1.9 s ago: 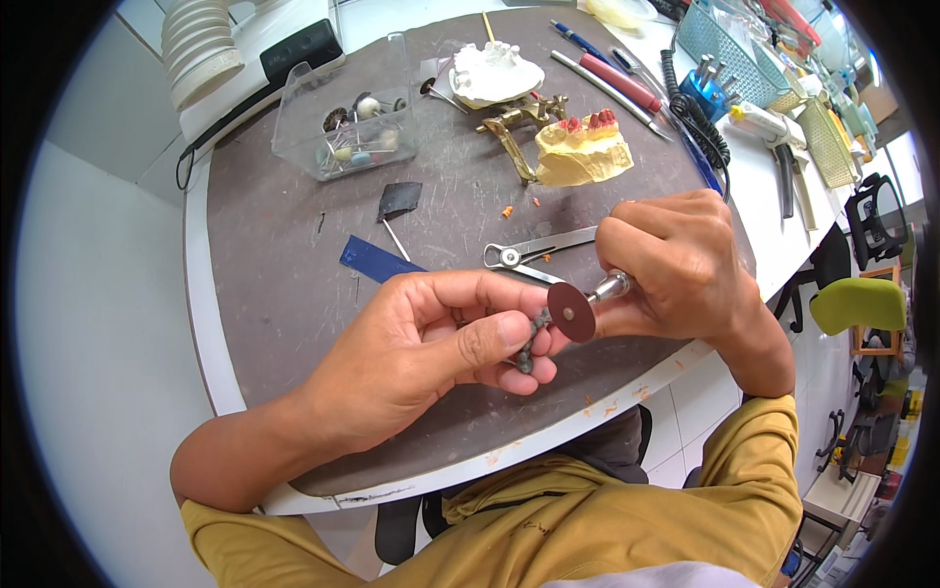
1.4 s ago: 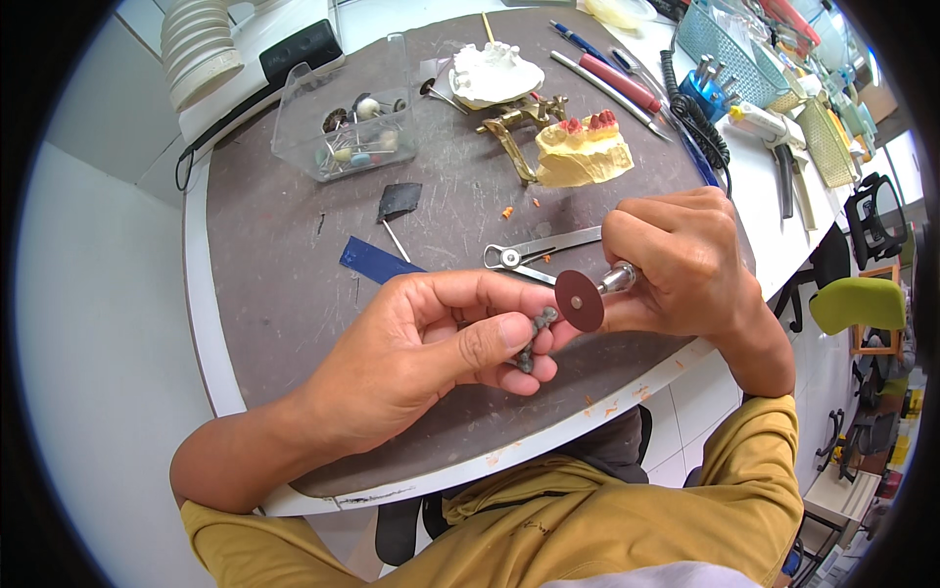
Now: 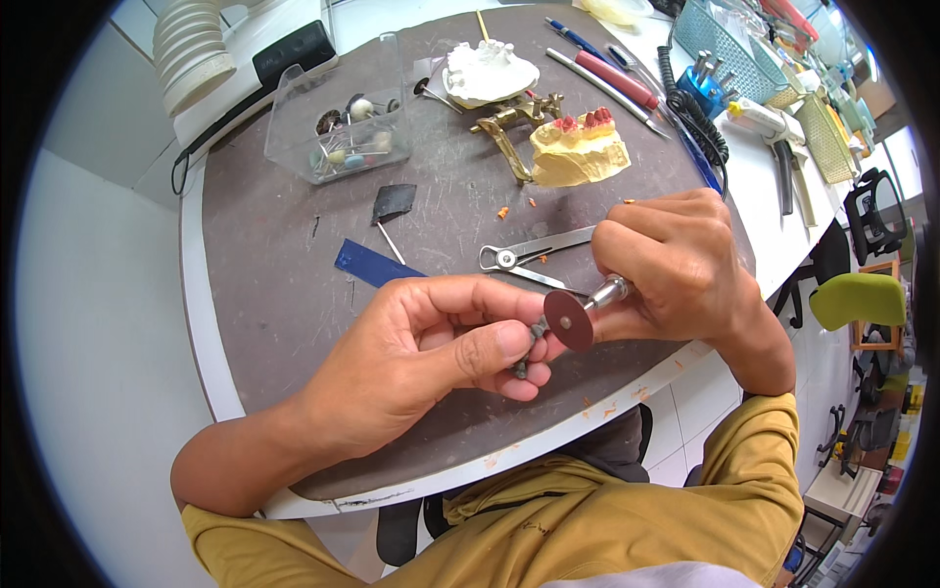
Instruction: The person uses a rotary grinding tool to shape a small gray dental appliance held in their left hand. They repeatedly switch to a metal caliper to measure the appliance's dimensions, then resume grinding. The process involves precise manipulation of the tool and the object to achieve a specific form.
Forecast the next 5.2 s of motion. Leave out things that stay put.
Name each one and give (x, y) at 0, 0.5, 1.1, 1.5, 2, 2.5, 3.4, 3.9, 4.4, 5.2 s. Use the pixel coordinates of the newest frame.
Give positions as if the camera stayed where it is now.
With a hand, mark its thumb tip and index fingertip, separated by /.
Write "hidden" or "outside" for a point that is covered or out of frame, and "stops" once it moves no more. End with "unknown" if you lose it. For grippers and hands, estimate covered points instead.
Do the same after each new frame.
small gray metal dental bridge: (532, 344) (528, 337) (525, 336) (525, 336) (527, 338) (528, 346) (496, 278) (478, 294) (465, 239) (449, 220)
rotary handpiece with red-brown grinding disc: (614, 290) (615, 281) (614, 282) (613, 283) (611, 286) (610, 295) (636, 124) stops
left hand: (527, 328)/(549, 316) (518, 315)/(546, 314) (517, 312)/(545, 312) (514, 313)/(546, 311) (518, 316)/(548, 310) (523, 318)/(545, 308) (490, 284)/(470, 255) (482, 272)/(463, 244) (459, 240)/(463, 223) (434, 210)/(456, 179)
right hand: (557, 340)/(643, 273) (559, 333)/(641, 267) (559, 333)/(647, 269) (558, 336)/(640, 269) (556, 335)/(640, 269) (558, 335)/(632, 270) (632, 126)/(633, 101) (634, 130)/(642, 116) stops

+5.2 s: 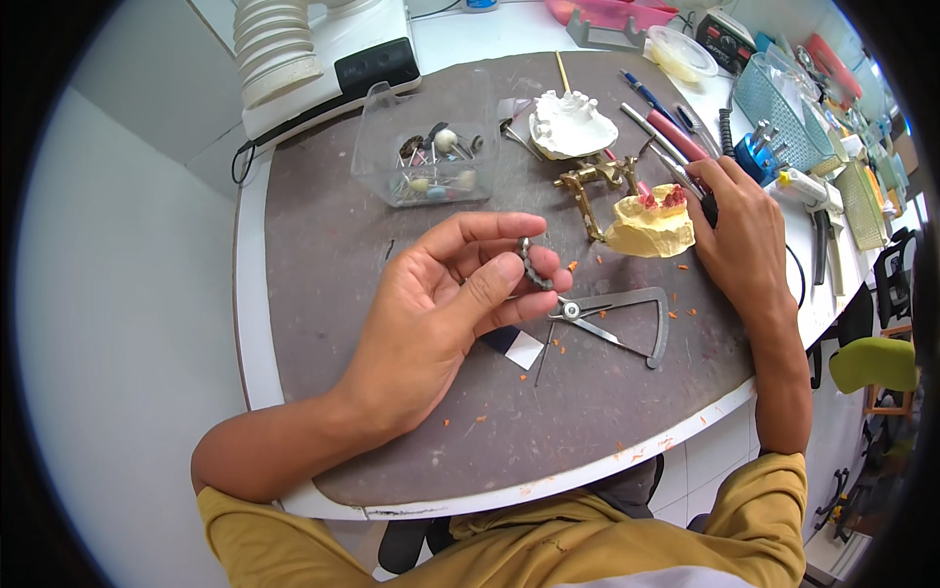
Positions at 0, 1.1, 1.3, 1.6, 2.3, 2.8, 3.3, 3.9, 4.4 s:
small gray metal dental bridge: (530, 268) (496, 229) (499, 238) (504, 243) (545, 291) (557, 310) (553, 309) (541, 262) (543, 262)
rotary handpiece with red-brown grinding disc: (695, 188) (713, 210) stops
metal dental caliper: (614, 315) (589, 316) (598, 324) (622, 339) (609, 298) (616, 294) (605, 301) stops
left hand: (521, 258)/(538, 228) (491, 226)/(502, 184) (490, 230)/(498, 192) (499, 238)/(506, 206) (536, 283)/(554, 258) (546, 303)/(558, 276) (543, 304)/(553, 275) (526, 280)/(538, 247) (523, 281)/(536, 245)
right hand: (693, 192)/(700, 178) (627, 346)/(625, 299) (627, 348)/(634, 311) (626, 355)/(634, 325) (614, 296)/(604, 318) (592, 314)/(593, 299) (603, 334)/(592, 249) (608, 345)/(586, 251) (610, 341)/(586, 245)

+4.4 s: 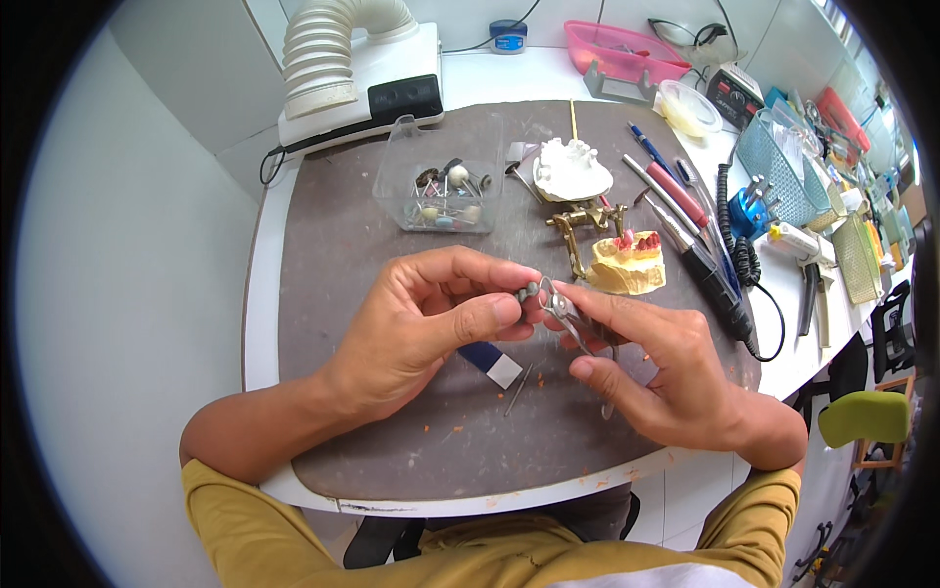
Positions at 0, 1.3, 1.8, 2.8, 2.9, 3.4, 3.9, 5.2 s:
small gray metal dental bridge: (527, 293) (531, 297) (512, 292) (483, 269) (486, 269) (499, 273) (502, 281) (507, 292)
metal dental caliper: (583, 328) (583, 333) (556, 334) (553, 344) (555, 344) (556, 346) (558, 354) (575, 341)
left hand: (507, 307)/(523, 278) (508, 311)/(524, 280) (489, 297)/(505, 267) (479, 276)/(486, 219) (487, 276)/(486, 212) (503, 287)/(492, 217) (502, 289)/(499, 229) (506, 306)/(502, 259)
right hand: (583, 370)/(568, 282) (578, 382)/(568, 290) (561, 386)/(554, 302) (589, 344)/(548, 309) (592, 343)/(551, 309) (590, 338)/(553, 312) (592, 346)/(556, 320) (575, 377)/(576, 304)

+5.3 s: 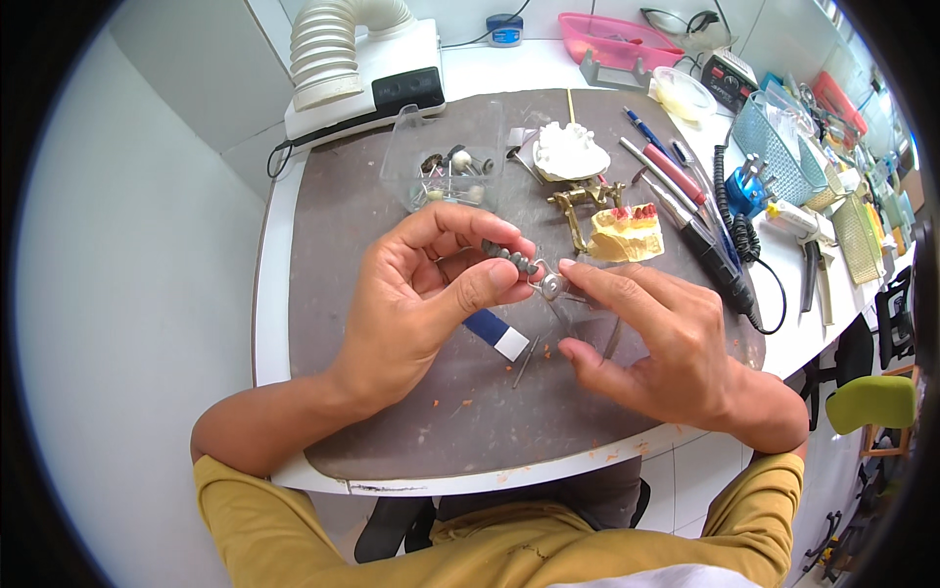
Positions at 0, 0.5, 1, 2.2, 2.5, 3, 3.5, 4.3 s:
small gray metal dental bridge: (511, 257) (509, 257) hidden (514, 255) (491, 245) (493, 243) (504, 245) (524, 269)
metal dental caliper: (579, 310) (578, 306) (579, 305) (579, 307) (548, 317) (548, 325) (552, 331) (559, 355)
right hand: (581, 344)/(576, 269) (585, 336)/(579, 263) (592, 334)/(579, 261) (587, 346)/(581, 272) (577, 314)/(561, 284) (581, 315)/(557, 291) (575, 322)/(554, 299) (579, 339)/(552, 335)

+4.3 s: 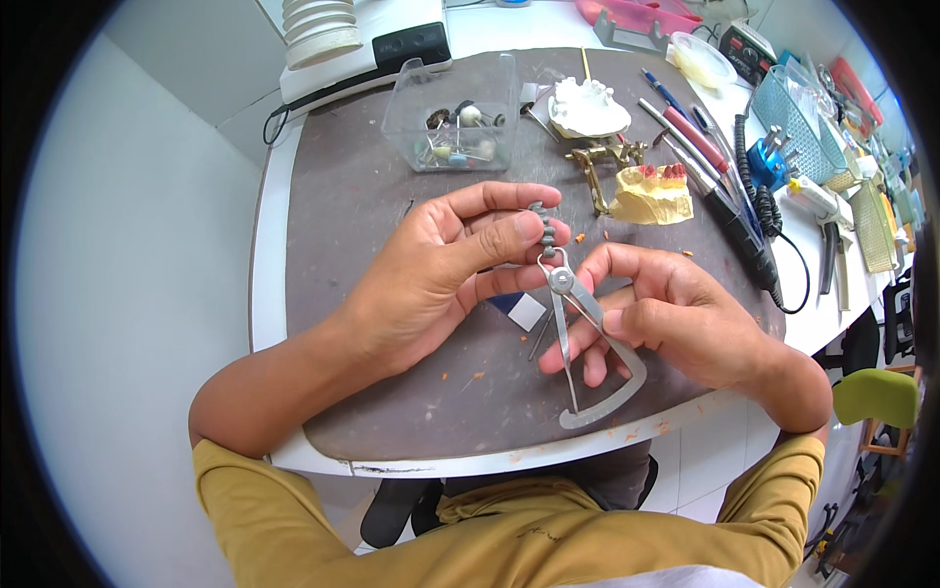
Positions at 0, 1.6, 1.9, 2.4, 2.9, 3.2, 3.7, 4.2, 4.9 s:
small gray metal dental bridge: (545, 229) (544, 231) (547, 241) (541, 236) (533, 223) (548, 240) (578, 323) (584, 339) (583, 340)
rotary handpiece with red-brown grinding disc: (723, 207) (723, 207) (723, 207) (723, 207) (721, 206) (717, 161) (684, 278) (665, 297) (662, 297)
metal dental caliper: (585, 326) (608, 315) (613, 319) (619, 298) (608, 293) stops
left hand: (535, 214)/(548, 197) (536, 226)/(540, 197) (543, 243)/(544, 215) (528, 229)/(519, 221) (533, 229)/(542, 202) (540, 251)/(556, 222) (571, 312)/(591, 282) (569, 335)/(600, 312) (578, 334)/(600, 312)
right hand: (606, 309)/(575, 304) (602, 284)/(571, 336) (606, 289)/(585, 345) (600, 300)/(605, 309) (723, 181)/(738, 171) (720, 177)/(732, 168) (614, 333)/(681, 265) (602, 334)/(669, 281) (601, 333)/(685, 292)

